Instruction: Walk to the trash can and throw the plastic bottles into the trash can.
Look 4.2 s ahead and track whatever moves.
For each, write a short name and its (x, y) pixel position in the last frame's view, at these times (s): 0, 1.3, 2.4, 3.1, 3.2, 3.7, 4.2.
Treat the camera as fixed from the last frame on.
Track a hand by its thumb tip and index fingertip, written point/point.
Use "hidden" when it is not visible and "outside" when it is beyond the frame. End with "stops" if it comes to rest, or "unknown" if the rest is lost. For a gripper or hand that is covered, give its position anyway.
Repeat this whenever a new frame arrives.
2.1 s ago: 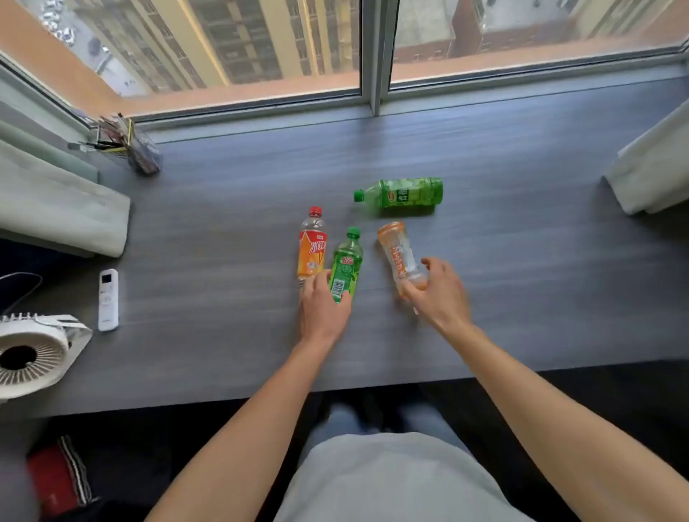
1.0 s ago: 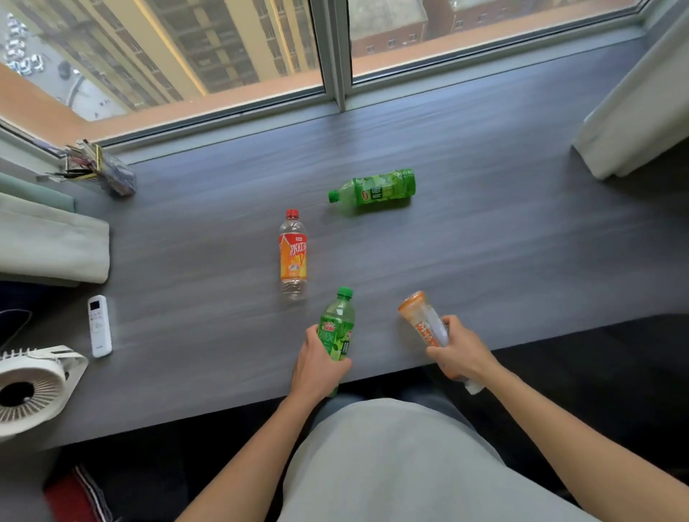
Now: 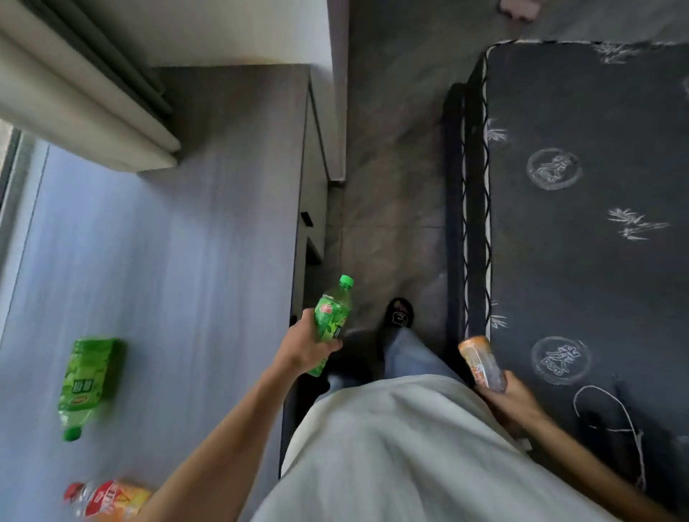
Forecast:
small green plastic bottle: (329, 322) (398, 69) outside outside outside outside outside
clear bottle with orange base and white cap: (491, 382) (527, 128) outside outside outside outside outside
left hand: (340, 344)/(320, 322) (407, 77)/(387, 72) outside outside outside outside outside
right hand: (476, 393)/(490, 386) (519, 138)/(522, 143) outside outside outside outside outside

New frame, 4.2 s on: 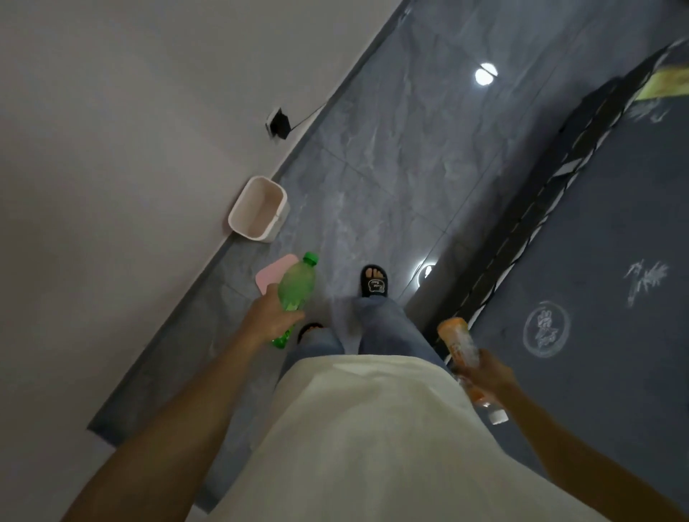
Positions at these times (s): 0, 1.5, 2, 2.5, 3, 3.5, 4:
small green plastic bottle: (293, 296) (264, 239) (255, 238) (252, 233) (249, 217) (268, 213) (266, 219)
clear bottle with orange base and white cap: (470, 366) (301, 171) (255, 214) (270, 224) (261, 206) stops
left hand: (302, 316)/(282, 293) (277, 232)/(261, 248) (265, 233)/(255, 241) (264, 230)/(250, 235) (257, 210)/(243, 218) (272, 218)/(260, 211) (265, 217)/(265, 214)
right hand: (450, 370)/(469, 360) (307, 183)/(304, 170) (263, 217)/(252, 207) (276, 223)/(265, 221) (274, 214)/(276, 214) (283, 212)/(277, 213) (281, 211)/(273, 212)

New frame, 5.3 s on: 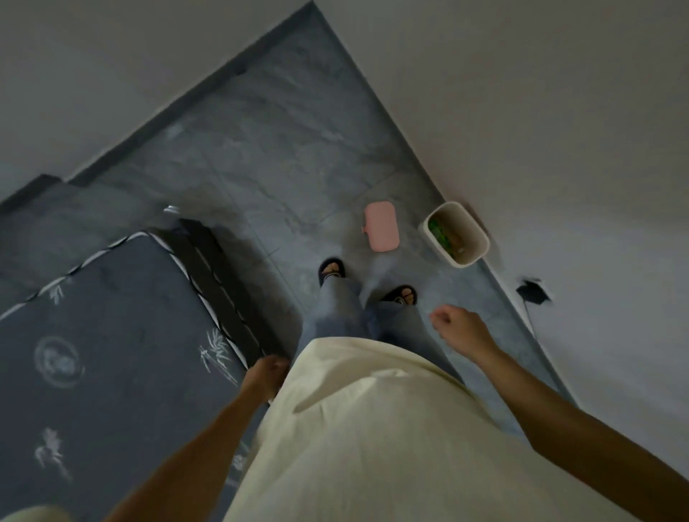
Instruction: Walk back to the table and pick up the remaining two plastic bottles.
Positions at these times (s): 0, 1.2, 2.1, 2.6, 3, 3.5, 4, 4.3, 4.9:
left hand: (283, 368)/(289, 373) (143, 211)/(154, 214) (21, 223)/(32, 220) outside outside outside outside outside outside
right hand: (434, 316)/(435, 328) (300, 158)/(307, 170) (26, 66)/(47, 70) outside outside outside outside outside outside

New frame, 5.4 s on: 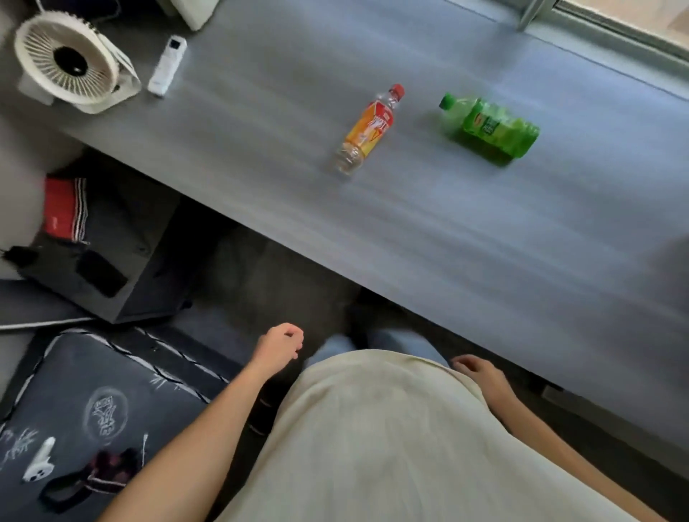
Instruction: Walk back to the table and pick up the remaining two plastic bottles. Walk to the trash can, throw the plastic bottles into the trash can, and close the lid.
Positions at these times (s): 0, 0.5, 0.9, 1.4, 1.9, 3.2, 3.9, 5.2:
red-capped bottle with orange label: (369, 128) (369, 128) (377, 119) (367, 141) (342, 221) (434, 346) (482, 365) outside
large green plastic bottle: (492, 125) (492, 125) (491, 120) (484, 150) (456, 263) (333, 491) outside outside
left hand: (299, 336)/(304, 342) (325, 224)/(329, 224) (390, 108)/(381, 90) (385, 138)/(362, 109) (369, 220)/(352, 204) (439, 380)/(456, 360) (500, 412)/(508, 385) outside
right hand: (454, 365)/(450, 365) (460, 214)/(456, 207) (471, 119)/(497, 83) (467, 147)/(488, 131) (441, 250)/(462, 247) (343, 471)/(343, 479) outside outside

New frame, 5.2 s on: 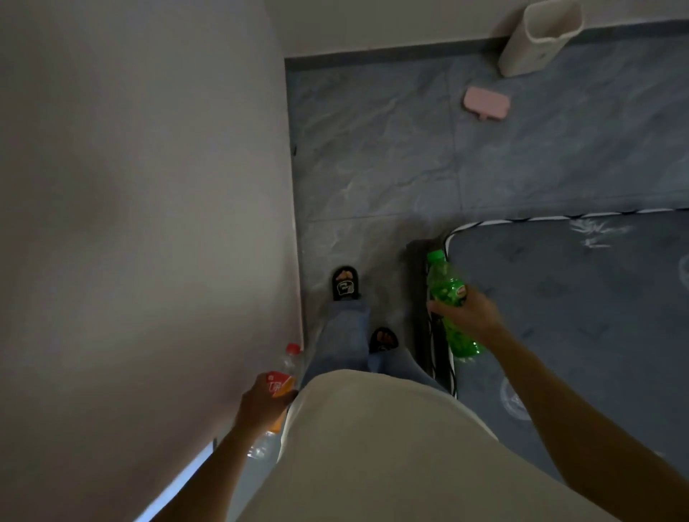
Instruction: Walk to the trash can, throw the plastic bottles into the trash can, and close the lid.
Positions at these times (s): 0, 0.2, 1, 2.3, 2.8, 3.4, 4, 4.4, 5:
red-capped bottle with orange label: (276, 398) (269, 342) (382, 115) outside (593, 15) outside outside (557, 21) (541, 30)
large green plastic bottle: (453, 307) (442, 272) (510, 225) outside outside outside outside (562, 10) (537, 35)
left hand: (301, 390)/(274, 379) (295, 332)/(274, 327) (405, 114)/(391, 105) outside outside/(596, 3) outside outside (569, 9)/(553, 10) (559, 14)/(534, 25)
right hand: (427, 304)/(445, 299) (417, 271)/(435, 270) (488, 211)/(497, 222) outside outside outside outside (560, 22)/(558, 4) (539, 39)/(535, 27)

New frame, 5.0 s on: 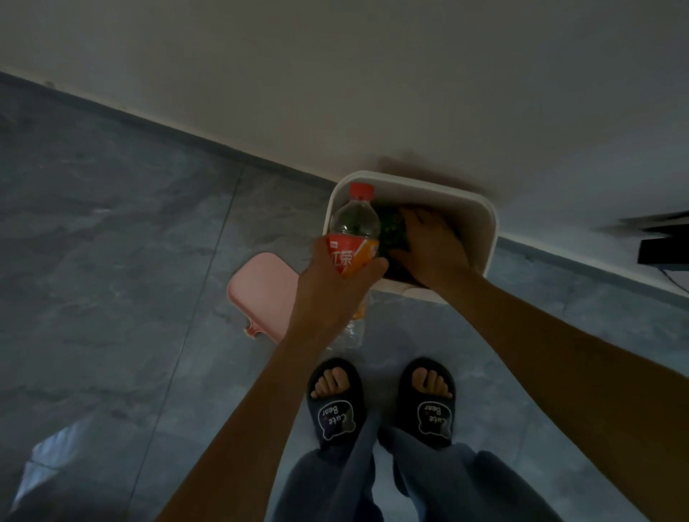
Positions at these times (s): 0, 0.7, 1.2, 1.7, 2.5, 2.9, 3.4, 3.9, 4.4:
red-capped bottle with orange label: (350, 262) (402, 246) (394, 254) (394, 254) (394, 254) (394, 254) hidden hidden hidden
pink trash can lid: (269, 296) (269, 296) (269, 296) (269, 296) (251, 339) (324, 386) (401, 232) (409, 229) (407, 224)
left hand: (385, 259)/(344, 235) (420, 268)/(427, 230) (401, 265)/(405, 250) (262, 351)/(257, 316) (247, 393)/(246, 372) (319, 444)/(322, 429) (407, 312)/(409, 291) (410, 293)/(405, 289) (403, 287)/(401, 288)
right hand: (393, 246)/(403, 208) (433, 310)/(423, 287) (432, 304)/(418, 278) (282, 358)/(285, 334) (283, 374)/(281, 368) (330, 395)/(325, 368) (424, 315)/(428, 250) (424, 302)/(427, 255) (427, 307)/(422, 251)

